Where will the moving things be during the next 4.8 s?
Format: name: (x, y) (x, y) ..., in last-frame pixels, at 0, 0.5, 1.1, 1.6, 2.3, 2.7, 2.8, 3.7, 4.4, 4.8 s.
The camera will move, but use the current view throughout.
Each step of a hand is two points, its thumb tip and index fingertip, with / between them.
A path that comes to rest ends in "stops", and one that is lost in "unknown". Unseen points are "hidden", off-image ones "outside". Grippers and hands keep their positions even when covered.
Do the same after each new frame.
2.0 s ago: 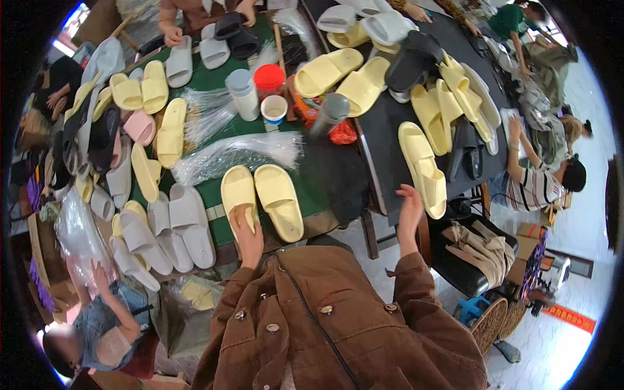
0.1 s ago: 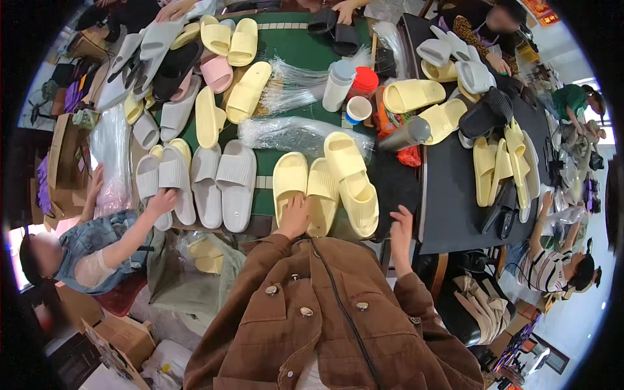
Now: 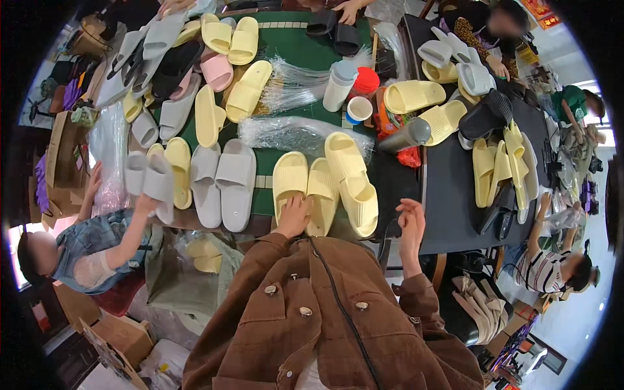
thin clear plastic tie: (390, 220) (320, 188) (311, 196) (307, 193) (303, 188) (308, 177) (309, 172) (306, 168) (303, 173) (303, 173)
left hand: (306, 215)/(309, 196) (299, 218)/(304, 208) (294, 189)/(300, 188) (264, 207)/(255, 201) (283, 210)/(289, 206) (294, 198)/(299, 191) (296, 201)/(300, 189) (307, 202)/(301, 196) (308, 202)/(300, 204) (308, 203)/(300, 202)
right hand: (407, 211)/(404, 199) (348, 188)/(336, 172) (332, 211)/(325, 208) (327, 190)/(324, 182) (314, 172)/(309, 166) (311, 173)/(313, 160) (311, 173)/(314, 156) (309, 167)/(304, 161) (298, 165)/(301, 165) (298, 164)/(302, 164)

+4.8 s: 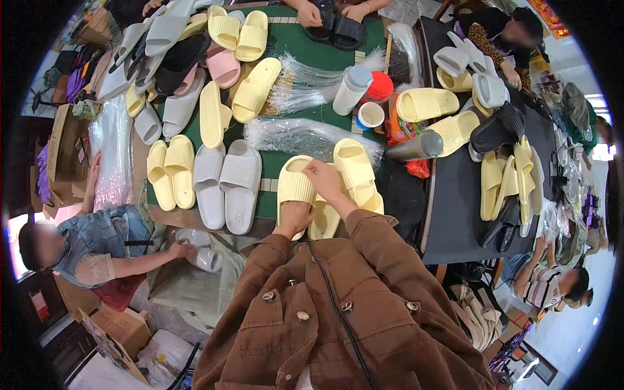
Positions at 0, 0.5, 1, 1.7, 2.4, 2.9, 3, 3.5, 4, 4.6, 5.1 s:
pale yellow slipper: (295, 192) (295, 189) (279, 186) (248, 195) (193, 189) stops
pale yellow slipper: (326, 206) (327, 202) (316, 195) (282, 202) (221, 196) stops
pale yellow slipper: (357, 175) (357, 186) (358, 186) (357, 187) (331, 194) (342, 205) (360, 211) (314, 210) (305, 189) (299, 200) (305, 196)
pale yellow slipper: (371, 201) (363, 206) (363, 204) (357, 202) (338, 206) (322, 176) (322, 176) (339, 180) (338, 178) (334, 197) (337, 198)
light gray slipper: (240, 185) (240, 185) (240, 185) (216, 188) (167, 185) stops
light gray slipper: (209, 185) (209, 185) (209, 185) (187, 184) (149, 187) stops
left hand: (313, 209)/(305, 206) (320, 204)/(304, 197) (299, 202)/(292, 195) (264, 202)/(259, 195) (228, 199)/(215, 190) (324, 185)/(327, 166) (320, 181)/(322, 161) (265, 167)/(267, 159) (296, 200)/(284, 178) (284, 206)/(292, 181) (313, 208)/(317, 191)
right hand: (305, 170)/(308, 169) (370, 195)/(370, 193) (372, 225)/(374, 206) (361, 222)/(362, 211) (348, 225)/(345, 218) (354, 237)/(356, 230) (361, 237)/(363, 230) (332, 207)/(332, 212) (331, 188)/(329, 175) (321, 210)/(319, 192) (346, 211)/(341, 203)

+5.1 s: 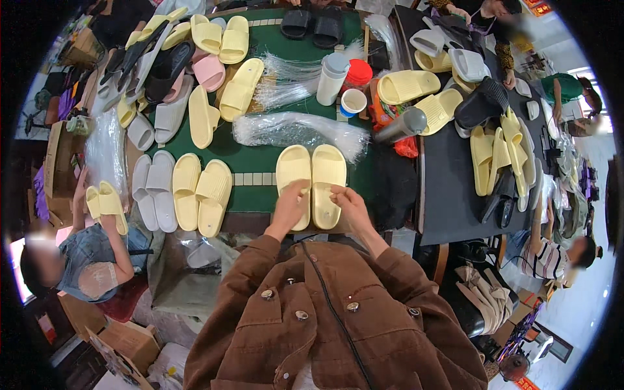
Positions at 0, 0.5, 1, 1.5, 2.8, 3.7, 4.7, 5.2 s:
thin clear plastic tie: (320, 192) (372, 182) (316, 207) (318, 208) (320, 197) (319, 194) hidden hidden
left hand: (305, 196)/(307, 180) (307, 195)/(312, 190) (272, 198)/(278, 197) (299, 208)/(300, 206) (326, 204)/(306, 186) (323, 198)/(307, 188) (316, 194)/(306, 178) (316, 194)/(306, 173)
right hand: (338, 196)/(332, 189) (441, 165)/(433, 152) (357, 202)/(356, 204) (333, 205)/(331, 202) (327, 189)/(322, 181) (325, 188)/(317, 185) (323, 164)/(327, 163) (314, 169)/(321, 168)

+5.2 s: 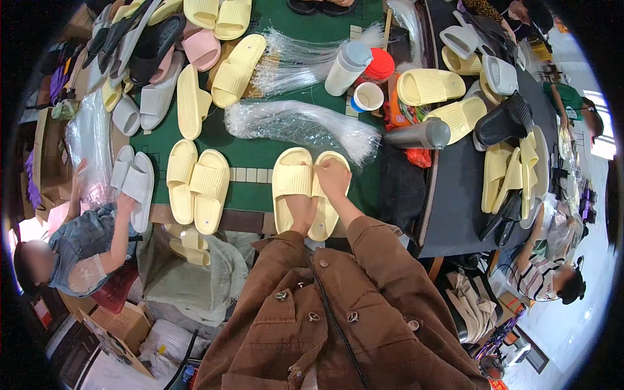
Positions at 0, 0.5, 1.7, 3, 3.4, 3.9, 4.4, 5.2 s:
thin clear plastic tie: hidden (312, 156) (313, 170) (312, 175) (312, 175) (313, 180) (312, 182) hidden
left hand: (315, 193)/(306, 170) (315, 204)/(307, 190) (309, 171)/(308, 168) (309, 178)/(308, 176) (310, 179)/(310, 175) (309, 180)/(311, 176) (308, 185)/(308, 179) (299, 199)/(300, 186)
right hand: (316, 167)/(323, 165) (312, 157)/(315, 155) (320, 170)/(320, 166) (319, 176)/(317, 171) (318, 176)/(316, 173) (318, 178)/(319, 176) (314, 182)/(317, 181) (443, 180)/(438, 178)

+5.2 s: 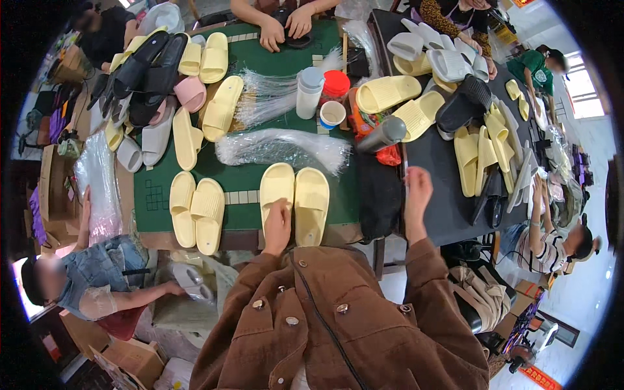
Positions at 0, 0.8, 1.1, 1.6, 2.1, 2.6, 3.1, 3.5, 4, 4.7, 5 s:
pale yellow slipper: (277, 197) (276, 203) (277, 202) (275, 200) (176, 219) (156, 219) stops
pale yellow slipper: (311, 206) (308, 206) (309, 206) (308, 203) (203, 209) (177, 210) stops
pale yellow slipper: (388, 93) (384, 93) (410, 83) (482, 111) (456, 195) (451, 198) (338, 185) (302, 198) (305, 203) stops
pale yellow slipper: (418, 115) (415, 113) (420, 115) (469, 145) (431, 206) (428, 206) (310, 207) (268, 207) (272, 201) stops
black slipper: (463, 104) (463, 104) (463, 104) (463, 104) (463, 104) (463, 104) (463, 104) (463, 104) (463, 104) (470, 115) (503, 119)
left hand: (286, 212)/(285, 200) (295, 221)/(281, 209) (298, 218)/(283, 207) (292, 209)/(293, 206) (187, 212)/(191, 208) (170, 214)/(167, 213) (229, 218)/(220, 208) (273, 220)/(264, 204) (299, 219)/(301, 195) (295, 224)/(301, 197) (292, 226)/(296, 198)
right hand: (410, 169)/(405, 169) (385, 102)/(394, 100) (418, 96)/(424, 95) (492, 144)/(485, 135) (447, 206)/(449, 211) (442, 206)/(445, 209) (323, 196)/(329, 193) (289, 218)/(293, 210) (371, 203)/(367, 197) (472, 120)/(478, 116) (520, 127)/(519, 118)

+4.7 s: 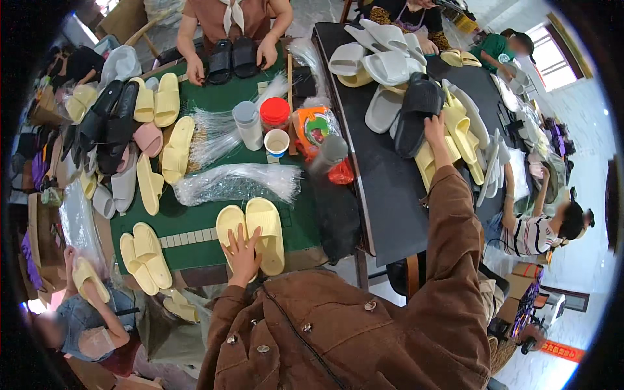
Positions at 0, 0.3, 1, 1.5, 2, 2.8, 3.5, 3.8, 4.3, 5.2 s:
pale yellow slipper: (265, 235) (265, 235) (265, 235) (265, 235) (265, 235) (184, 247) (176, 248) stops
pale yellow slipper: (234, 237) (234, 237) (234, 237) (234, 237) (233, 240) (161, 257) (160, 262) stops
black slipper: (417, 114) (449, 112) (394, 212) (382, 213) (371, 235) (225, 249) (211, 242) (213, 242) (208, 233) (208, 233)
black slipper: hidden (429, 90) (411, 199) (413, 205) (398, 203) (259, 235) (251, 239) stops
left hand: (258, 256)/(258, 229) (256, 257)/(254, 231) (255, 255)/(256, 230) (248, 257)/(245, 238) (262, 262)/(259, 241) (181, 258)/(176, 251) (246, 258)/(238, 234) (249, 257)/(245, 234) (252, 227)/(249, 211) (242, 201)/(234, 178)
right hand: (426, 117)/(432, 111) (475, 115)/(473, 104) (410, 206)/(414, 197) (399, 213)/(415, 210) (394, 222)/(397, 216) (243, 243)/(250, 242) (300, 196)/(299, 190) (294, 197)/(293, 199) (302, 200)/(300, 197) (303, 205)/(306, 205)

